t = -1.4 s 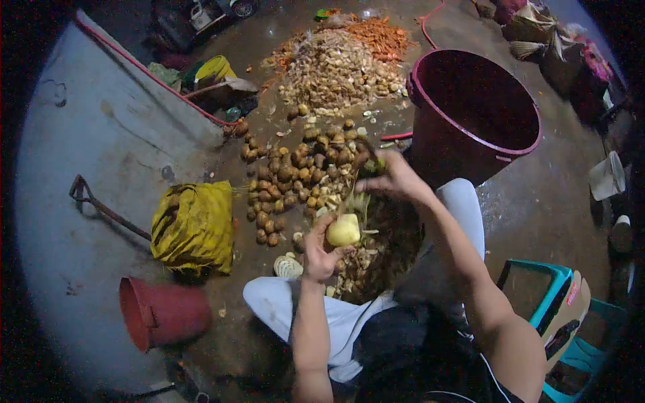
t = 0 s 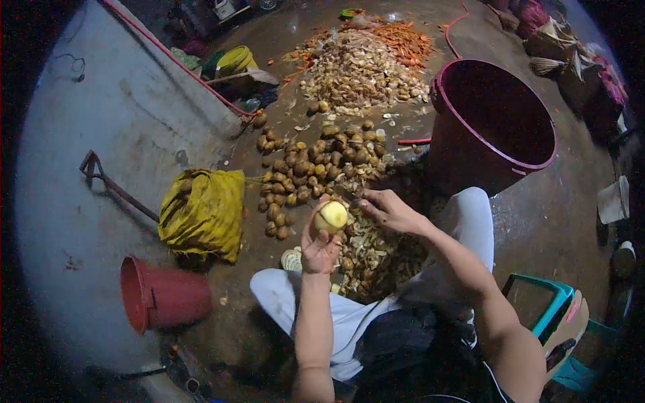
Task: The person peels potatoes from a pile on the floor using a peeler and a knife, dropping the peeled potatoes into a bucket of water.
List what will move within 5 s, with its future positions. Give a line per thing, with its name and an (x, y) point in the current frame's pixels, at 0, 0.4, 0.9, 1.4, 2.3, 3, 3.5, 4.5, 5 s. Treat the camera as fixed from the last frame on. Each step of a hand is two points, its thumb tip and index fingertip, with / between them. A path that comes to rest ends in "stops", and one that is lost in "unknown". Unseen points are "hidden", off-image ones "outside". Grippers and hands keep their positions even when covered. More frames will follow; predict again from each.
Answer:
pale yellow peeled potato: (332, 217) (335, 219) (342, 218) (345, 218) (339, 222) stops
green-handled knife: (352, 198) (354, 205) (358, 202) (361, 213) (358, 224) (357, 208) (358, 219) (352, 229) (355, 209)
left hand: (325, 231)/(322, 200) (338, 237)/(329, 200) (332, 236)/(334, 211) (346, 237)/(336, 204) (348, 243)/(331, 207) (351, 244)/(336, 205) (345, 245)/(334, 205) stops
right hand: (360, 204)/(364, 204) (349, 235)/(360, 215) (349, 236)/(359, 204) (349, 241)/(364, 218) (351, 246)/(373, 228) (353, 246)/(376, 218) (349, 245)/(370, 226) (349, 252)/(368, 228) (350, 250)/(372, 220)

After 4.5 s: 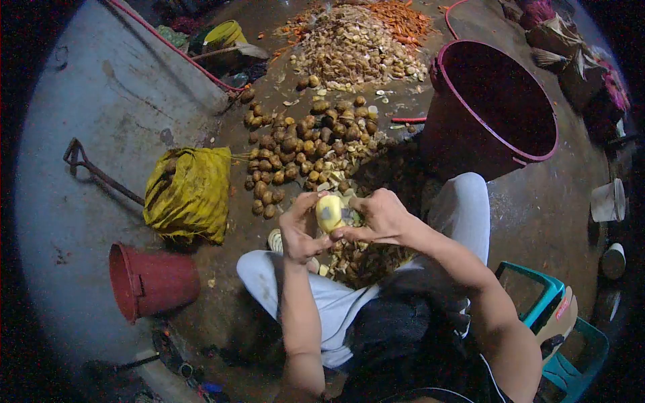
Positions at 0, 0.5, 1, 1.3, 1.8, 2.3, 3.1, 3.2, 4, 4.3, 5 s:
pale yellow peeled potato: (330, 213) (331, 212) (325, 203) (322, 203) (315, 198) (345, 197) hidden hidden hidden hidden hidden
green-handled knife: (343, 215) (346, 193) (338, 221) (348, 185) (360, 186) (361, 186) (481, 75) (468, 69) hidden hidden hidden
left hand: (335, 238)/(323, 195) (336, 236)/(322, 191) (339, 228)/(315, 186) (314, 222)/(310, 184) (289, 205)/(321, 183) (343, 203)/(336, 189) (322, 219)/(313, 199) (314, 218)/(305, 200) (269, 202)/(265, 198) (311, 211)/(309, 213) (268, 187)/(254, 183)
right hand: (339, 241)/(360, 214) (340, 239)/(365, 205) (339, 234)/(361, 219) (341, 221)/(364, 198) (362, 180)/(370, 195) (351, 198)/(352, 201) (470, 79)/(477, 97) (453, 75)/(463, 90) (378, 184)/(381, 182) (382, 169)/(385, 167) (405, 186)/(408, 186)

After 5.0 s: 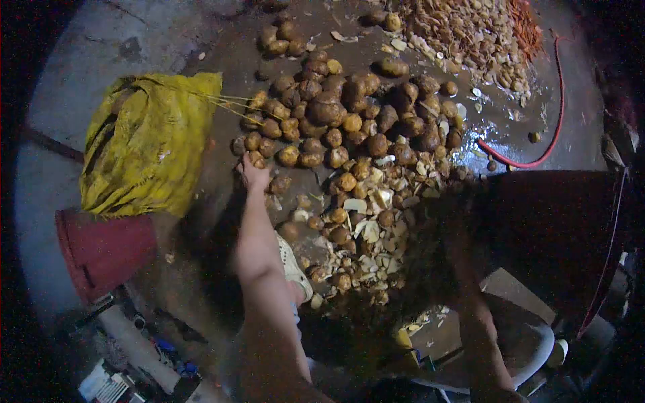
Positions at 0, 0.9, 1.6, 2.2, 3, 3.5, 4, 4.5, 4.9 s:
large oval potato: hidden (458, 192) outside outside (412, 399) outside outside outside outside
green-handled knife: hidden (499, 259) outside (456, 353) (430, 389) (468, 377) (492, 348) (532, 385) (524, 395)
left hand: (267, 162)/(246, 149) (443, 225)/(447, 153) outside outside outside/(404, 380) outside outside outside outside
right hand: (458, 247)/(458, 242) (504, 271)/(511, 245) outside (458, 362)/(466, 345) (432, 390)/(448, 383) (473, 381)/(473, 372) (481, 364)/(502, 341) outside/(509, 391) outside/(502, 398)

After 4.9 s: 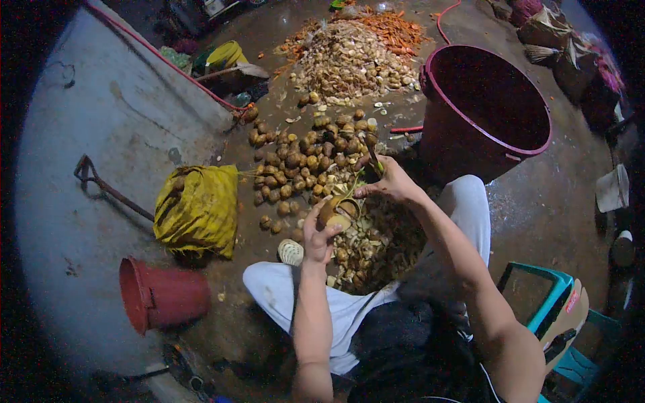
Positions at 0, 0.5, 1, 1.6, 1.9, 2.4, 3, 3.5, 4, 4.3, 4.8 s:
large oval potato: (337, 215) (333, 214) (331, 215) (330, 213) (332, 208) (330, 213) (327, 211) (348, 226) hidden hidden hidden
green-handled knife: (374, 158) (375, 153) (386, 140) (381, 147) (375, 155) (389, 139) (378, 151) (389, 139) (453, 128) (464, 125) (460, 122)
yellow-green Y-shaped peeler: (350, 198) (348, 198) (357, 177) (354, 190) (345, 199) (357, 180) (348, 195) (361, 182) (416, 160) (430, 157) (433, 137)
left hand: (338, 227)/(333, 199) (333, 234)/(328, 200) (324, 232)/(320, 202) (328, 235)/(321, 204) (332, 232)/(319, 200) (327, 237)/(323, 205) (327, 228)/(321, 201) (315, 210)/(315, 194) (365, 241)/(368, 237) (406, 230)/(399, 222) (419, 217)/(416, 206)
right hand: (356, 195)/(361, 169) (358, 189)/(364, 162) (366, 172)/(374, 151) (361, 181)/(366, 154) (356, 192)/(363, 166) (364, 172)/(373, 151) (359, 186)/(366, 160) (364, 175)/(372, 152) (423, 152)/(429, 135) (444, 148)/(449, 129) (448, 135)/(448, 113)

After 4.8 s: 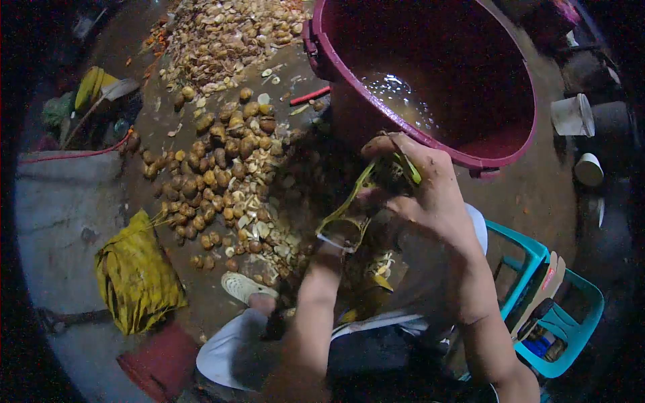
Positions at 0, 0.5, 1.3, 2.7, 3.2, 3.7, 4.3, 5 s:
large oval potato: hidden (274, 270) (253, 376) (235, 382) (240, 349) (241, 353) (244, 363) (229, 365)
green-handled knife: (405, 163) (322, 226) (244, 318) (250, 350) (247, 292) (253, 307) (249, 337) (247, 355)
yellow-green Y-shaped peeler: (350, 215) (301, 284) (252, 349) (244, 373) (246, 330) (246, 339) (242, 364) hidden
left hand: (354, 215)/(348, 201) (292, 287)/(266, 252) (264, 392)/(236, 360) (253, 399)/(220, 366) (241, 372)/(230, 331) (240, 376)/(227, 336) (250, 387)/(230, 345) (247, 386)/(213, 351)
right hand: (380, 196)/(377, 146) (324, 258)/(310, 221) (243, 343)/(238, 324) (249, 369)/(233, 354) (244, 329)/(238, 301) (250, 332)/(245, 319) (247, 356)/(240, 341) (273, 352)/(254, 348)

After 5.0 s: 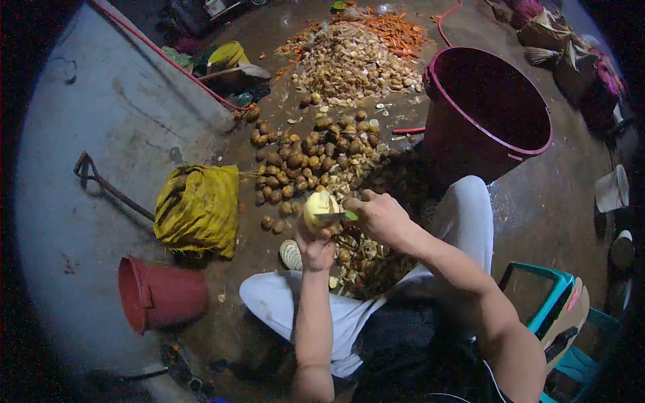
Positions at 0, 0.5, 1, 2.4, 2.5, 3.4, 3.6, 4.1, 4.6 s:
large oval potato: (321, 212) (318, 215) (323, 214) (313, 219) (311, 217) (334, 225) (329, 229) (339, 224) (317, 212)
green-handled knife: (338, 216) (340, 206) (340, 222) (345, 200) (338, 214) (377, 168) (388, 141) (380, 156) (393, 142)
yellow-green Y-shaped peeler: hidden hidden hidden hidden hidden (347, 214) (359, 189) (348, 201) (365, 181)
left hand: (325, 233)/(311, 203) (321, 234)/(304, 205) (327, 236)/(313, 205) (319, 231)/(313, 203) (315, 229)/(306, 203) (344, 241)/(321, 205) (329, 251)/(323, 208) (327, 237)/(326, 210) (295, 207)/(317, 195)
right hand: (360, 220)/(351, 206) (362, 215)/(351, 204) (361, 222)/(349, 210) (363, 204)/(353, 193) (361, 215)/(348, 202) (357, 196)/(360, 179) (364, 172)/(369, 157) (361, 184)/(365, 170) (373, 169)/(374, 155)

